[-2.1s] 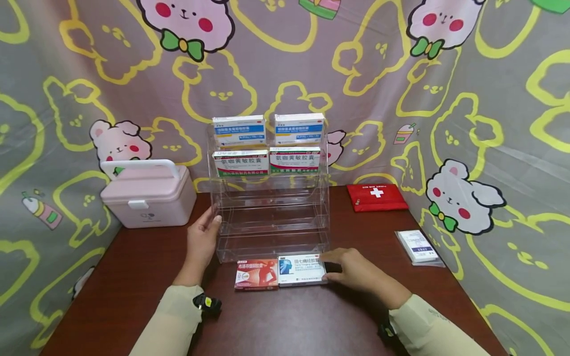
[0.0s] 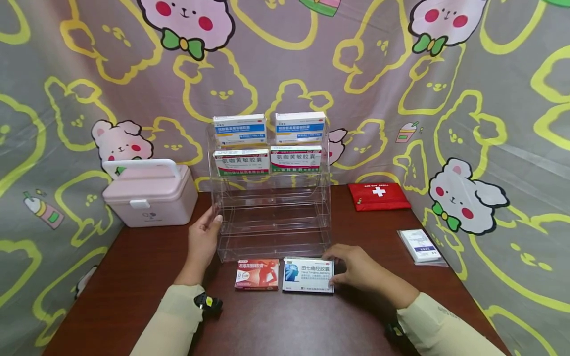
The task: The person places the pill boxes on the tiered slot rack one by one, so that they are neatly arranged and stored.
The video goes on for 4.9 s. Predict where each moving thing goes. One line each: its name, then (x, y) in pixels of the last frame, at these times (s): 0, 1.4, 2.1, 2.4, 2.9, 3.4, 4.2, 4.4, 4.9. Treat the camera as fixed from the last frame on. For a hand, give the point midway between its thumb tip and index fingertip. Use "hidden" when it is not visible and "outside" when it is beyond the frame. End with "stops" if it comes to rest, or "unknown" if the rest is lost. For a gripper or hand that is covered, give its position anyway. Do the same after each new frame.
white pill box with blue head graphic: (308, 275) (287, 200) (266, 187) (254, 190) (244, 192) stops
right hand: (325, 273) (305, 192) (280, 177) (269, 179) (260, 181) (259, 182) (268, 248) (275, 268) (276, 274)

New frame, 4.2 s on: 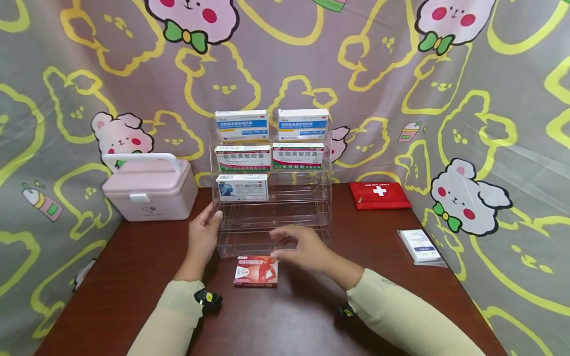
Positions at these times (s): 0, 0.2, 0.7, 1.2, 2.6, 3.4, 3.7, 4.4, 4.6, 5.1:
red pill box: (256, 271) (256, 271) (256, 271) (257, 272) (257, 279) (264, 282) (274, 276) (302, 187) (299, 177) (294, 182)
right hand: (269, 245) (275, 265) (276, 271) (273, 271) (272, 276) (278, 275) (286, 266) (322, 183) (320, 172) (310, 174)

